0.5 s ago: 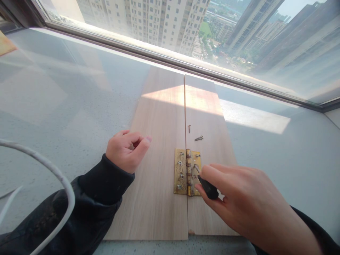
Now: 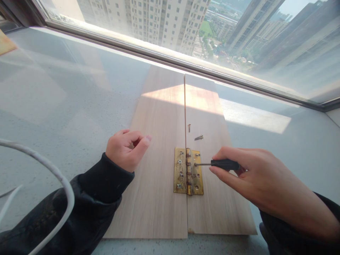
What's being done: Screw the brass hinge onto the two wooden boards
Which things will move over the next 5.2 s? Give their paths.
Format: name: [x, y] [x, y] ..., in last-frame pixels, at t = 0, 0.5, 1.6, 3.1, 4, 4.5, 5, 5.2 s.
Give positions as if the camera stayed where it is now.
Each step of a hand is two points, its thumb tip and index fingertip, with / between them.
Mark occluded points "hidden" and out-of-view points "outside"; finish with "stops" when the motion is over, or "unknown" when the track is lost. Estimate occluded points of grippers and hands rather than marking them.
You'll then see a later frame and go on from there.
black-handled screwdriver: [219, 164] [209, 183] [242, 142] [245, 154] [214, 167] [210, 163] [212, 167] [215, 165]
small metal screw: [199, 139] [199, 139] [199, 139] [216, 152] [197, 165] [194, 165] [195, 164] [197, 163]
right hand: [212, 166]/[217, 166] [201, 178]/[210, 185] [229, 138]/[235, 143] [223, 151]/[223, 153] [202, 165]/[203, 171] [194, 164]/[201, 167] [201, 165]/[196, 167] [203, 163]/[201, 168]

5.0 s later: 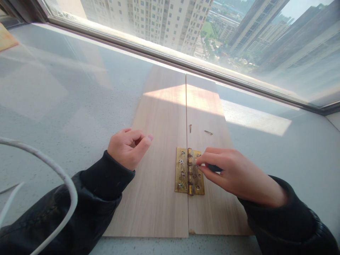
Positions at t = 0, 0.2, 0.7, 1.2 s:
right hand: [202, 165]/[197, 167] [205, 164]/[202, 168] [205, 165]/[206, 170] [201, 164]/[213, 173]

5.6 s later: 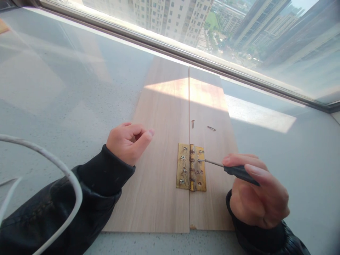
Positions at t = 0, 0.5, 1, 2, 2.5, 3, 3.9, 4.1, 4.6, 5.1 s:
black-handled screwdriver: hidden [222, 168] [227, 166] [236, 163] [232, 160] [234, 159] [238, 158] [240, 158] [236, 164] [234, 162]
left hand: [149, 130]/[142, 147] [149, 130]/[144, 146] [151, 132]/[144, 147] [206, 162]/[200, 161] [206, 161]/[200, 161] [205, 159]/[195, 161] stops

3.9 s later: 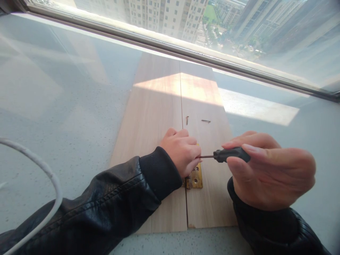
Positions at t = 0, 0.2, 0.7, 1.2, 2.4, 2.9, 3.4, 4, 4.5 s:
black-handled screwdriver: [225, 155] [230, 155] [224, 162] [222, 160] [221, 156] [221, 158] [221, 159] [218, 161] [207, 157]
right hand: [217, 159]/[246, 151] [219, 155]/[246, 147] [225, 172]/[238, 152] [222, 169]/[232, 148] [221, 164]/[219, 142] unknown

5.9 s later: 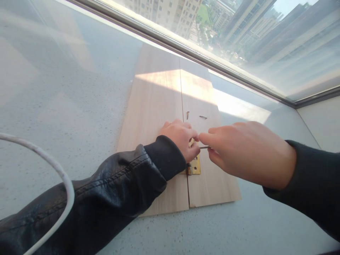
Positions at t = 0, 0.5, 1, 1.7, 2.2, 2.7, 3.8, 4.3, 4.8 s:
black-handled screwdriver: [207, 147] [205, 148] [199, 148] [199, 149] [199, 148] [199, 147] hidden [201, 146] hidden
left hand: [195, 142]/[196, 143] [189, 115]/[192, 122] [190, 110]/[187, 128] [190, 112]/[185, 129] [190, 118]/[181, 133] [214, 208]/[203, 213] [221, 196]/[220, 186] [221, 198]/[221, 191] [220, 195]/[220, 183]
right hand: [214, 144]/[215, 149] [210, 144]/[217, 152] [211, 145]/[213, 156] [217, 151]/[214, 164] [209, 144]/[209, 154] [211, 143]/[213, 151] [209, 149]/[209, 159] [207, 141]/[211, 148] unknown

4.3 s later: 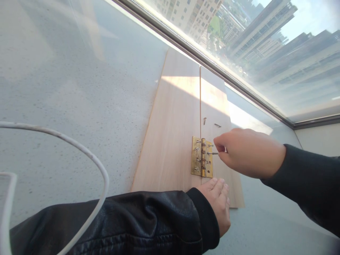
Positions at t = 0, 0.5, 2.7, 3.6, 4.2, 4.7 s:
black-handled screwdriver: [218, 153] hidden hidden hidden [220, 152] [243, 167]
left hand: [232, 203]/[229, 197] [232, 201]/[229, 190] [232, 202]/[229, 192] [231, 204]/[227, 196] [233, 202]/[228, 188] [233, 203]/[229, 189]

